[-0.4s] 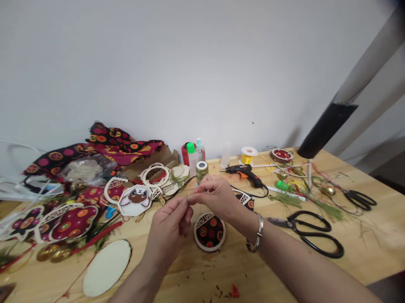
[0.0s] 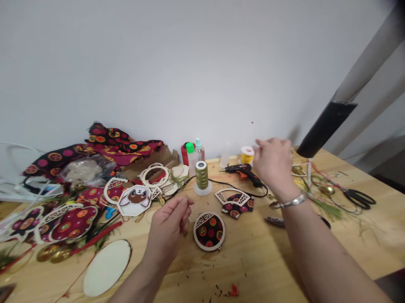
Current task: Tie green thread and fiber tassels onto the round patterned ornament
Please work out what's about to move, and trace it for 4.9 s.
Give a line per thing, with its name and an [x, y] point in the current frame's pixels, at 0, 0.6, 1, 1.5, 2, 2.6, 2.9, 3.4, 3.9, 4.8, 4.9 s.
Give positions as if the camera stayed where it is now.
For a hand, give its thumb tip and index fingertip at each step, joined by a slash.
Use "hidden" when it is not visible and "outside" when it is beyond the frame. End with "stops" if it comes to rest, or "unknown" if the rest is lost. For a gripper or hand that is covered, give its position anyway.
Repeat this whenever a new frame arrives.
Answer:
green thread tassel: [189, 210] [191, 205] [192, 206] [194, 205] [195, 206] [197, 209] [196, 208] [194, 210] [198, 208] stops
left hand: [188, 198]/[191, 204] [190, 198]/[193, 206] [193, 200]/[196, 210] [193, 201]/[195, 214] [196, 202]/[197, 217] [200, 205]/[200, 217] [196, 202]/[202, 210] [189, 198]/[205, 201] [199, 205]/[205, 196] [201, 209]/[200, 190] [202, 210]/[201, 190]
right hand: [254, 150]/[252, 150] [197, 195]/[196, 196] [196, 202]/[195, 199] [197, 202]/[199, 206] [198, 202]/[195, 195] [198, 202]/[198, 206] [202, 199]/[201, 206] [203, 197]/[202, 204] [204, 195]/[202, 203] [202, 200]/[200, 205] [202, 202]/[201, 207]

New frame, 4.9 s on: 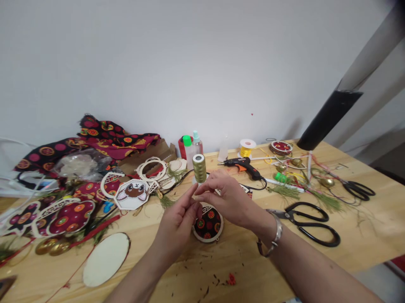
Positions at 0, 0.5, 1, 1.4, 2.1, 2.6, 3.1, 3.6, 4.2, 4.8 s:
green thread tassel: [195, 204] [196, 203] [196, 200] [194, 204] [194, 206] [195, 201] [196, 203] [194, 201] [190, 210] [187, 207]
left hand: [198, 203]/[197, 184] [200, 205]/[201, 185] [195, 200]/[195, 182] [192, 198]/[192, 180] [196, 201]/[197, 184] [197, 199]/[202, 206] [198, 201]/[202, 204] [197, 200]/[199, 202] [192, 198]/[197, 195] [187, 195]/[189, 190]
right hand: [198, 195]/[197, 200] [198, 195]/[202, 203] [205, 182]/[201, 187] [196, 204]/[188, 201] [194, 198]/[198, 207] [195, 195]/[195, 199] [195, 197]/[195, 200] [220, 164]/[221, 152] [196, 190]/[190, 181] [187, 200]/[175, 196]

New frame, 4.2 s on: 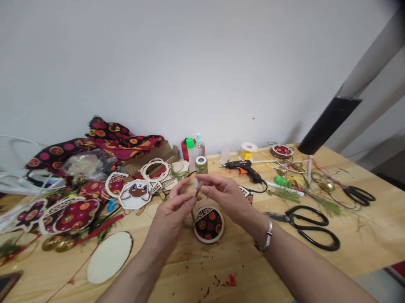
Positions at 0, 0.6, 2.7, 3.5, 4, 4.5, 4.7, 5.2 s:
green thread tassel: [193, 210] [190, 207] [112, 252] [195, 222] [210, 197] [223, 188] [219, 196] [196, 263]
left hand: [195, 199]/[199, 195] [190, 196]/[192, 190] [104, 215]/[108, 208] [193, 218]/[200, 224] [198, 216]/[204, 216] [182, 210]/[176, 186] [186, 240]/[197, 242] [193, 224]/[201, 222]
right hand: [199, 191]/[193, 182] [191, 200]/[179, 196] [213, 187]/[197, 185] [193, 204]/[201, 214] [226, 170]/[241, 182] [219, 148]/[231, 156] [206, 164]/[214, 171] outside

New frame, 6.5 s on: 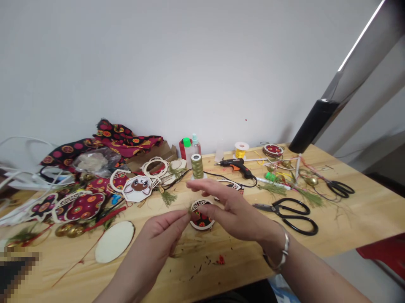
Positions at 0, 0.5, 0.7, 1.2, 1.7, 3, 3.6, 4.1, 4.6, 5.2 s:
green thread tassel: [179, 240] [175, 260] [175, 270] [176, 272] [174, 265] [181, 263] [180, 263] [149, 248] [147, 252] [149, 268]
large black scissors: [279, 210] [279, 210] [279, 210] [279, 210] [279, 211] [221, 233] [220, 232] [246, 257] [280, 217] [273, 212]
left hand: [192, 215]/[198, 220] [189, 218]/[188, 237] [187, 213]/[174, 240] [188, 216]/[194, 225] [190, 214]/[194, 220] [196, 221]/[200, 220] [196, 220]/[201, 219] [150, 200]/[156, 202] [157, 202]/[162, 204] [157, 213]/[165, 212]
right hand: [203, 207]/[188, 183] [189, 222]/[182, 219] [189, 218]/[189, 219] [206, 201]/[198, 198] [294, 218]/[280, 208] [214, 266]/[230, 253] [220, 251]/[226, 258] [260, 284]/[261, 263] [289, 221]/[291, 228] [219, 253]/[220, 257]

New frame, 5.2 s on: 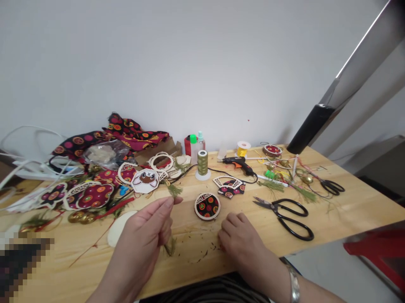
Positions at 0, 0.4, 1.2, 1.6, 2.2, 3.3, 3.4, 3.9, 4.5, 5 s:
green thread tassel: [168, 244] [168, 235] [206, 190] [203, 191] [194, 208] [191, 206] [192, 205] [192, 204] [192, 205] [195, 204]
left hand: [173, 198]/[178, 199] [172, 193]/[175, 194] [207, 162]/[210, 169] [199, 162]/[203, 167] [193, 177]/[197, 181] [197, 175]/[199, 185] [198, 176]/[201, 183] [199, 176]/[202, 181] [196, 176]/[199, 179] [201, 179]/[204, 182]
right hand: [224, 239]/[224, 243] [218, 205]/[217, 212] [216, 160]/[218, 168] [218, 163]/[211, 166] [202, 188]/[202, 193] [200, 175]/[203, 180] [200, 175]/[203, 180] [201, 174]/[204, 178] [203, 169]/[199, 170] [199, 178]/[198, 177]

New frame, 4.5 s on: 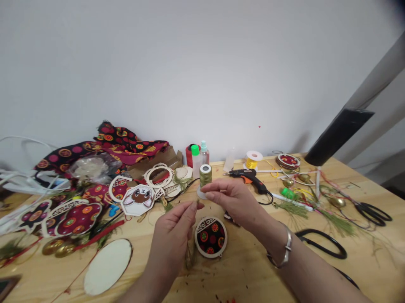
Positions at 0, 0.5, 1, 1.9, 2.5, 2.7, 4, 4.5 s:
left hand: [197, 204]/[201, 206] [203, 209]/[207, 211] [199, 203]/[208, 203] [203, 208]/[205, 204] [207, 212]/[213, 211] [206, 213]/[213, 212] [202, 207]/[207, 216] [200, 204]/[205, 209]
right hand: [206, 194]/[201, 194] [200, 207]/[199, 206] [207, 194]/[210, 203] [206, 196]/[205, 205] [205, 201]/[204, 208] [205, 202]/[203, 206] [205, 201]/[207, 205] [207, 188]/[200, 194]

